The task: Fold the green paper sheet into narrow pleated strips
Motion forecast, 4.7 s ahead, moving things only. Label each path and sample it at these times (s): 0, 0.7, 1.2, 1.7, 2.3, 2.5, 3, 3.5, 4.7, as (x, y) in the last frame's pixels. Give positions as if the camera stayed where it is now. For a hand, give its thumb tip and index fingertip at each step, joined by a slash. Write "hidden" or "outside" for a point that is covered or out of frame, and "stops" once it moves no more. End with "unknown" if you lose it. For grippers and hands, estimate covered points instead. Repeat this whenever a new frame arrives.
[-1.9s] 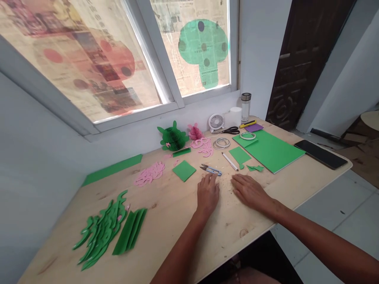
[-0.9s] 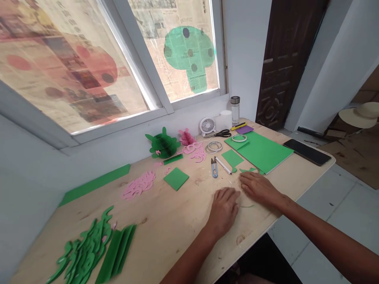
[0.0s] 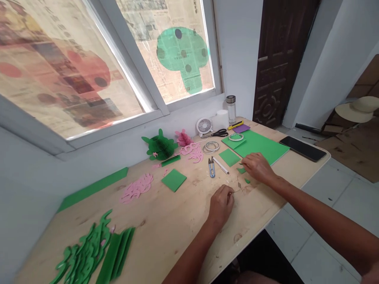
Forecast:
small green paper scraps: (243, 170) (246, 176) (246, 181) (256, 177) (247, 179) (255, 176) (257, 183) (261, 183) (358, 184)
left hand: (228, 196)/(234, 196) (242, 183)/(242, 168) (241, 193)/(245, 184) (238, 191)/(244, 192) (232, 192)/(236, 193) (235, 193)/(239, 194) (252, 188)/(254, 189) (256, 187)/(256, 187) (278, 199)/(266, 181)
right hand: (243, 165)/(243, 168) (251, 177)/(242, 173) (249, 182)/(247, 185) (257, 179)/(258, 183) (253, 182)/(252, 183) (255, 181)/(259, 182) (255, 185)/(260, 189) (257, 183)/(259, 187) (346, 180)/(352, 183)

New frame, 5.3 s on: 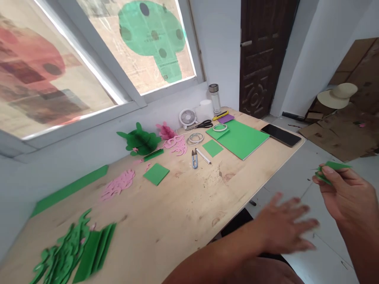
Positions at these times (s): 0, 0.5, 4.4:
small green paper scraps: (330, 170) (314, 172) (224, 121)
left hand: (308, 242)/(312, 221) (286, 244)/(284, 213) (226, 199)/(225, 201)
right hand: (319, 167)/(328, 171) (306, 171)/(316, 173) unknown

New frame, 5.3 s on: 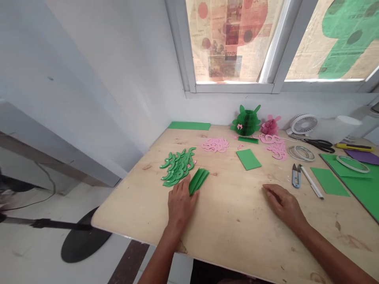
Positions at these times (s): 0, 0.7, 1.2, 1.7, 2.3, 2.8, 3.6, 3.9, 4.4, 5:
pleated green paper: (198, 181) (247, 177) (259, 181) (259, 183) (258, 183) (256, 183) (255, 180) (257, 182) (256, 183) (252, 189)
left hand: (194, 191)/(190, 177) (241, 182)/(241, 181) (258, 180)/(257, 183) (259, 187)/(257, 186) (256, 187)/(255, 187) (251, 187)/(255, 186) (254, 186)/(254, 187) (258, 186)/(255, 188) (258, 187)/(256, 188) (262, 192)/(257, 196)
right hand: (268, 193)/(264, 188) (270, 187)/(262, 180) (267, 177)/(262, 181) (270, 176)/(265, 183) (269, 176)/(265, 183) (270, 177)/(262, 174) (272, 177)/(264, 176) (267, 179)/(268, 187) (270, 177)/(269, 189) (262, 184)/(259, 192)

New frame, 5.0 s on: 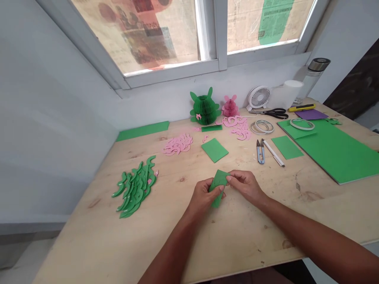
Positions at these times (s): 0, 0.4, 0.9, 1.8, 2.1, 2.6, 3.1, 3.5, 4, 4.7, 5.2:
pleated green paper: (219, 185) (219, 186) (219, 185) (221, 183) (223, 178) (230, 169) (224, 177) (222, 174) (224, 176) (226, 176) (234, 172)
left hand: (228, 186)/(225, 190) (228, 187)/(226, 189) (228, 187)/(226, 190) (228, 189)/(225, 193) (226, 193)/(223, 197) (225, 194)/(219, 185) (230, 189)/(226, 192) (228, 186)/(225, 192) (231, 189)/(227, 195) (232, 190)/(227, 194) (226, 195)/(223, 202)
right hand: (226, 178)/(227, 185) (226, 177)/(223, 179) (226, 177)/(225, 180) (227, 174)/(229, 179) (231, 168)/(234, 174) (239, 160)/(243, 167) (233, 167)/(236, 175) (228, 179)/(231, 182) (229, 174)/(236, 181) (235, 168)/(229, 164) (236, 165)/(235, 159)

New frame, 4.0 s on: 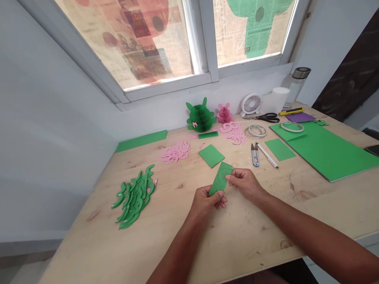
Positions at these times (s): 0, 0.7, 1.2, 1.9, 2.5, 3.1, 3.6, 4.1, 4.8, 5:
pleated green paper: (220, 180) (219, 181) (221, 180) (224, 193) (231, 192) (232, 190) (231, 193) (230, 194) (224, 198) (225, 201)
square green paper sheet: (211, 155) (211, 155) (211, 155) (211, 155) (212, 154) (213, 155) (212, 155) (212, 153) (211, 157) (220, 174)
left hand: (226, 192)/(224, 198) (228, 193)/(224, 197) (222, 198)/(220, 205) (204, 184)/(207, 182) (213, 168)/(214, 168) (210, 168)/(212, 170) (210, 168)/(211, 170) (212, 165)/(212, 168) (206, 174)/(209, 171) (209, 184)/(212, 180)
right hand: (224, 178)/(231, 184) (229, 171)/(225, 168) (231, 168)/(231, 162) (230, 176)/(225, 166) (231, 175)/(225, 167) (231, 175)/(225, 168) (231, 179)/(223, 170) (231, 179)/(224, 171) (230, 180)/(223, 172) (229, 181)/(224, 177)

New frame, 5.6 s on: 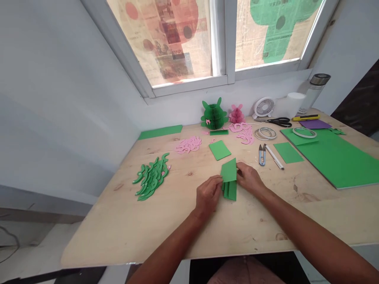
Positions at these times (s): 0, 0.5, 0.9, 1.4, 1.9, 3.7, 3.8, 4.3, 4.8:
square green paper sheet: (229, 170) (229, 161) (231, 159) (227, 162) (227, 166) hidden (238, 164) (238, 167) (243, 176)
left hand: (219, 183)/(225, 183) (220, 169)/(223, 167) (221, 175)/(227, 169) (224, 170)/(223, 166) (225, 175)/(222, 163) (227, 183)/(229, 179) stops
right hand: (236, 173)/(232, 173) (238, 162)/(232, 166) (235, 162)/(238, 170) (233, 165)/(237, 173) (231, 172)/(239, 178) unknown

